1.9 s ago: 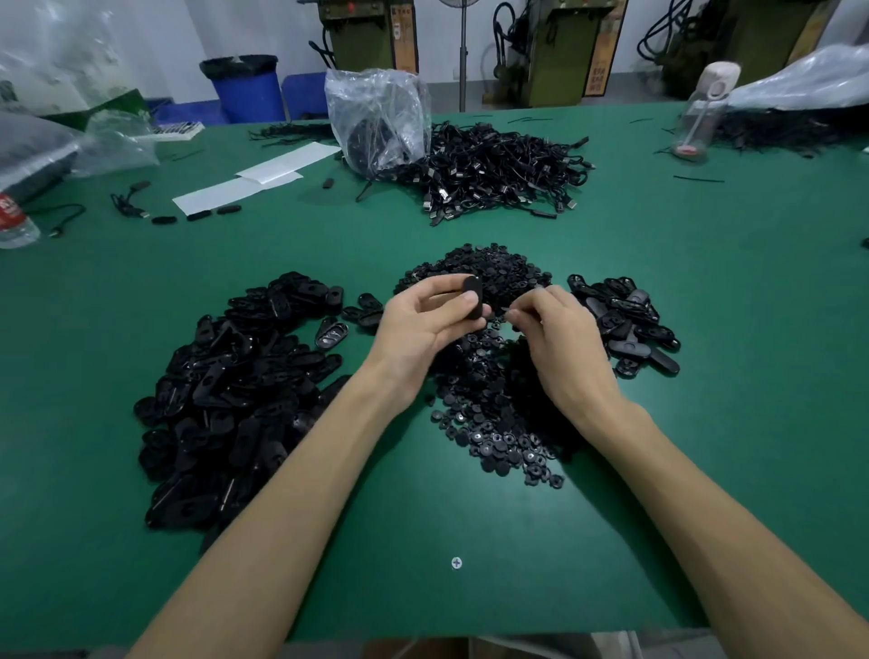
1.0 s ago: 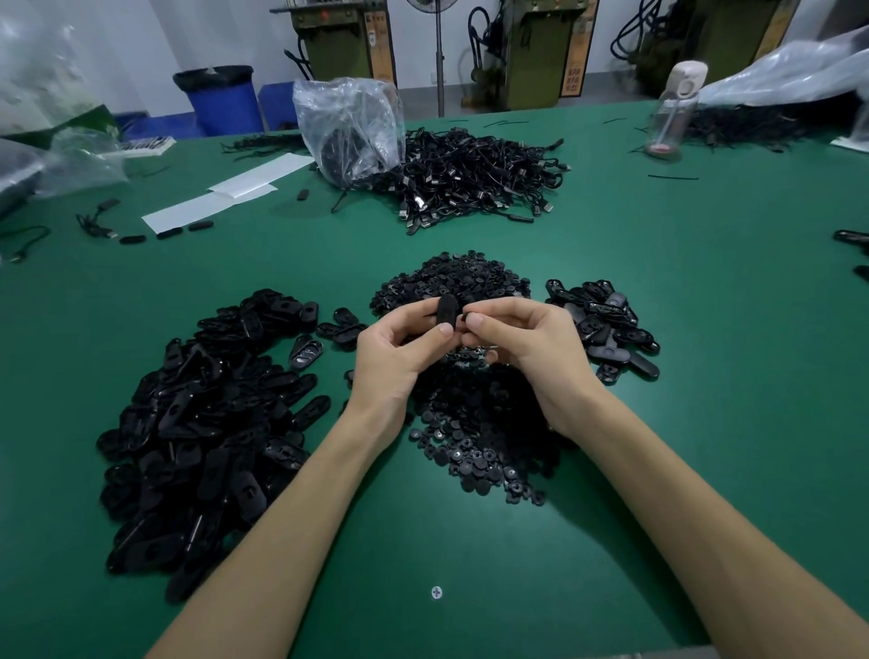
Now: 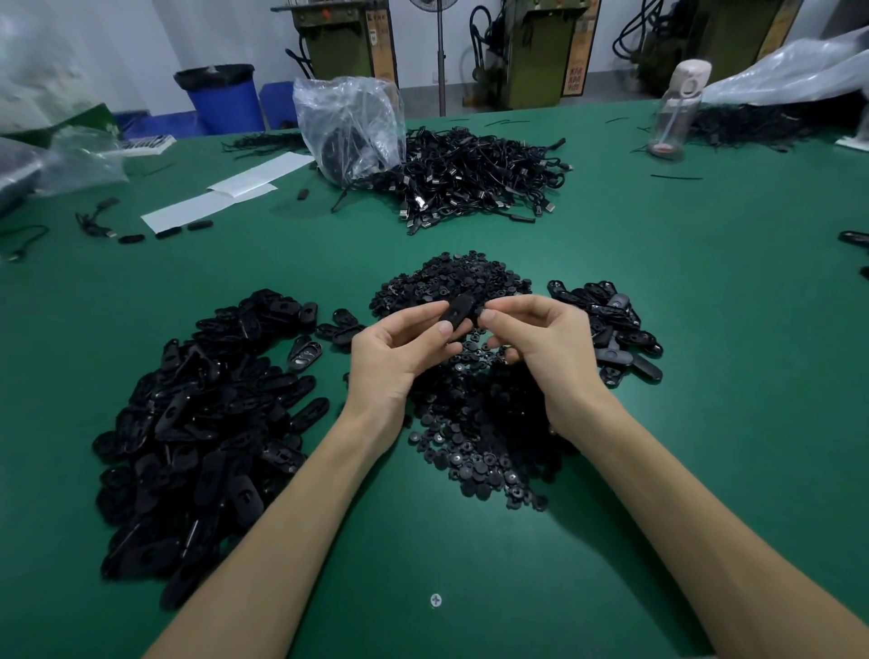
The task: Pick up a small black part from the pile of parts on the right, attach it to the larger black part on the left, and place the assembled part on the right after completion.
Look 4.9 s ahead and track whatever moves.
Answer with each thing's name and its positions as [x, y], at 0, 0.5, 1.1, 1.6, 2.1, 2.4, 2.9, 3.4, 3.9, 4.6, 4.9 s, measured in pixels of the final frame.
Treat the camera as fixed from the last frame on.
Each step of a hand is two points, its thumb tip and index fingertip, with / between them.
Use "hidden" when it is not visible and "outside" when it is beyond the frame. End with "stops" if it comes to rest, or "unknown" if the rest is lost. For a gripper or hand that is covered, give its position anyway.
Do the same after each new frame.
black oblong plastic shell: [459, 310] [463, 314] [460, 322] [445, 319] [461, 324] [460, 324] [455, 332] [454, 331] [462, 326] hidden hidden
left hand: [450, 329]/[447, 308] [459, 330]/[455, 311] [460, 334]/[458, 317] [450, 328]/[444, 318] [459, 336]/[454, 324] [457, 335]/[453, 323] [453, 342]/[455, 328] [453, 340]/[454, 327] [453, 331]/[455, 317] [298, 304]/[302, 308] [324, 299]/[333, 307]
right hand: [483, 314]/[488, 310] [481, 319]/[477, 315] [477, 322]/[473, 317] [486, 326]/[455, 316] [473, 318]/[465, 312] [473, 319]/[465, 316] [466, 329]/[459, 324] [466, 330]/[462, 325] [473, 319]/[469, 315] [511, 307]/[515, 297] [459, 350]/[468, 342]

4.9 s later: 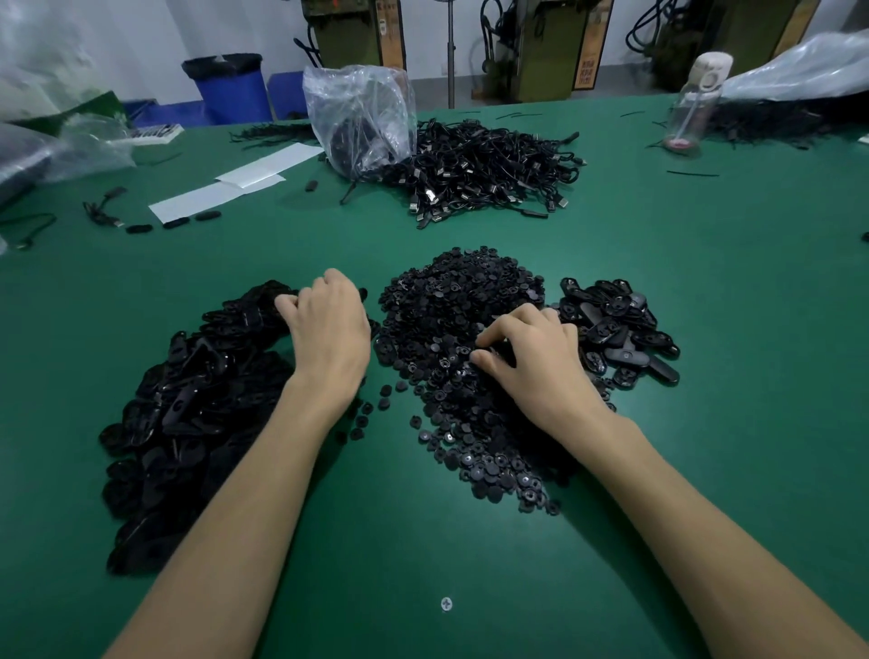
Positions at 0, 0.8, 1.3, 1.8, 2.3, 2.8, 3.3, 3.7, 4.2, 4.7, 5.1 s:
black oblong plastic shell: hidden [341, 305] [400, 298] [464, 318] [466, 313] [471, 320] [468, 321] [472, 320] [473, 327] [463, 334] [468, 325]
left hand: [334, 293]/[342, 301] [341, 309]/[337, 293] [400, 304]/[398, 294] [453, 335]/[459, 309] [459, 328]/[459, 306] [471, 334]/[469, 312] [465, 327]/[466, 314] [459, 322]/[460, 314] [464, 332]/[467, 322] [456, 344]/[461, 330] [462, 335]/[465, 317]
right hand: [470, 348]/[480, 340] [489, 326]/[491, 332] [487, 323]/[489, 323] [485, 318]/[482, 310] [487, 318]/[491, 309] [484, 320]/[480, 316] [478, 321]/[473, 315] [485, 311]/[475, 292] [483, 318]/[478, 321] [472, 331]/[470, 329] [479, 319]/[476, 319]

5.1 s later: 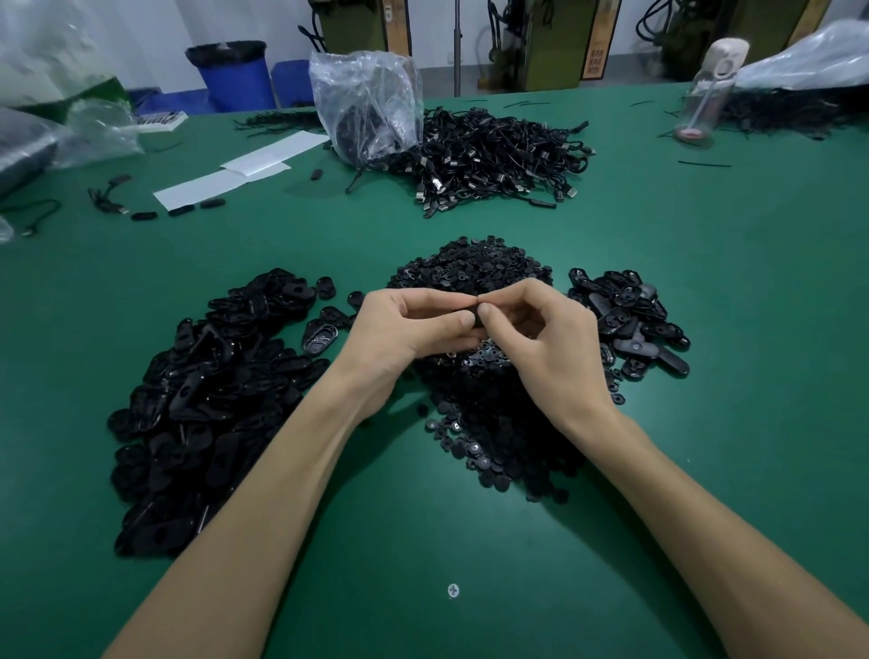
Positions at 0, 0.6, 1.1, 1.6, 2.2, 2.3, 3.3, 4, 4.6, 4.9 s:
black oblong plastic shell: hidden hidden hidden [480, 319] [463, 312] [463, 313] [470, 304] [466, 304] [470, 303] [474, 299]
left hand: [470, 324]/[473, 305] [301, 317]/[313, 256] [315, 303]/[301, 292] [472, 326]/[487, 323] [446, 314]/[453, 300] [449, 316]/[454, 300] [454, 308]/[461, 295] [451, 311]/[458, 295] [458, 313]/[460, 299] [463, 308]/[461, 300]
right hand: [487, 308]/[484, 308] [612, 274]/[606, 271] [473, 342]/[480, 322] [490, 318]/[496, 324] [486, 322]/[485, 300] [489, 320]/[482, 305] [497, 306]/[493, 300] [491, 308]/[487, 294] [498, 301]/[497, 296] [495, 301]/[497, 297]

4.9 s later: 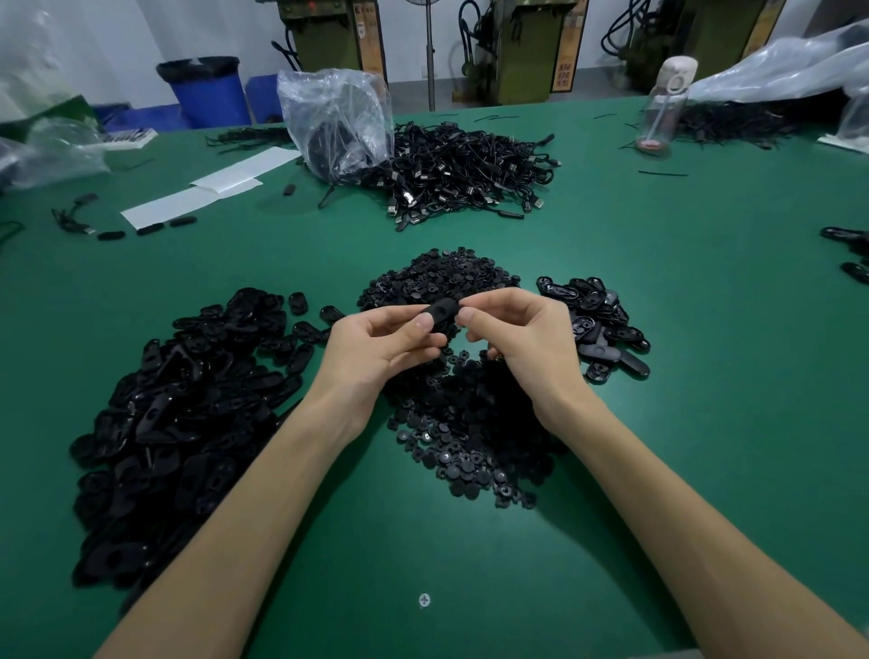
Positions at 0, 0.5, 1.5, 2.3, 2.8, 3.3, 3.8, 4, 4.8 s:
black oblong plastic shell: [441, 311] [446, 317] [436, 318] [448, 324] [439, 329] [441, 329] [447, 327] [485, 295] hidden
left hand: [431, 320]/[430, 312] [441, 321]/[440, 314] [434, 324]/[441, 328] [446, 332]/[447, 330] [435, 346]/[446, 340] [437, 341]/[446, 335] [441, 335]/[445, 329] [396, 309]/[408, 294] [283, 288]/[284, 286]
right hand: [461, 312]/[463, 308] [456, 315]/[459, 313] [465, 325]/[437, 302] [459, 316]/[454, 314] [449, 328]/[445, 325] [453, 322]/[451, 321] [460, 317]/[453, 316] [497, 292]/[489, 289] [449, 343]/[456, 332]

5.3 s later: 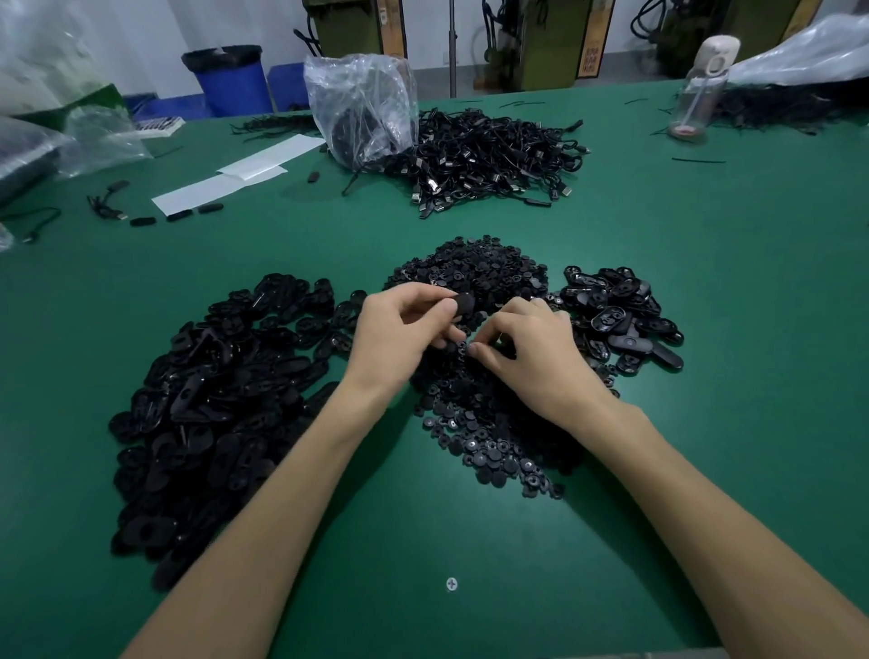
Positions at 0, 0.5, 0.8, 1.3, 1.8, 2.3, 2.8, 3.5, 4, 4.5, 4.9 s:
black oblong plastic shell: [462, 303] [460, 301] [467, 306] [475, 303] [478, 306] [469, 298] [455, 287] [461, 289] [446, 292] [463, 294] [459, 295]
small black round button: hidden [483, 318] [487, 298] [481, 296] [485, 293] [488, 290] [492, 286] [488, 287] [482, 286] [481, 289] [487, 295]
left hand: [447, 307]/[453, 301] [447, 312]/[455, 292] [456, 308]/[462, 295] [476, 314]/[470, 303] [477, 308]/[474, 305] [478, 307]/[466, 295] [465, 298]/[452, 280] [470, 303]/[455, 281] [444, 295]/[447, 284] [453, 303]/[455, 284] [456, 313]/[457, 282]
right hand: [467, 341]/[476, 346] [488, 314]/[487, 323] [492, 293]/[485, 308] [487, 295]/[478, 316] [493, 292]/[481, 319] [484, 297]/[473, 309] [500, 290]/[496, 292] [495, 296]/[491, 291] [493, 298]/[486, 288] [491, 299]/[486, 290] [493, 299]/[496, 294]

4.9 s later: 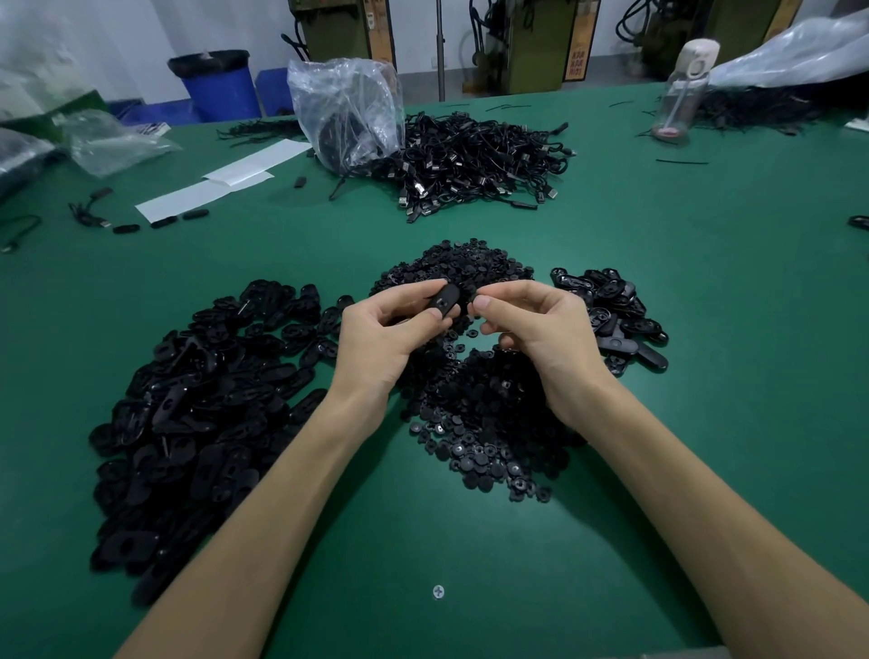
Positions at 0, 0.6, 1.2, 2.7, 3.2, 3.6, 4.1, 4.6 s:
black oblong plastic shell: [444, 299] [455, 309] [455, 309] [463, 317] [458, 322] [464, 315] [515, 293] hidden
left hand: [441, 318]/[443, 286] [453, 328]/[457, 303] [453, 322]/[453, 304] [457, 326]/[461, 317] [452, 338]/[461, 329] [457, 325]/[461, 316] [343, 328]/[297, 321] [353, 307]/[323, 305]
right hand: [478, 303]/[481, 297] [470, 314]/[471, 311] [468, 315]/[462, 307] [470, 318]/[468, 319] [463, 327]/[467, 328] [471, 316]/[470, 316] [532, 280]/[523, 273] [527, 290]/[529, 279]

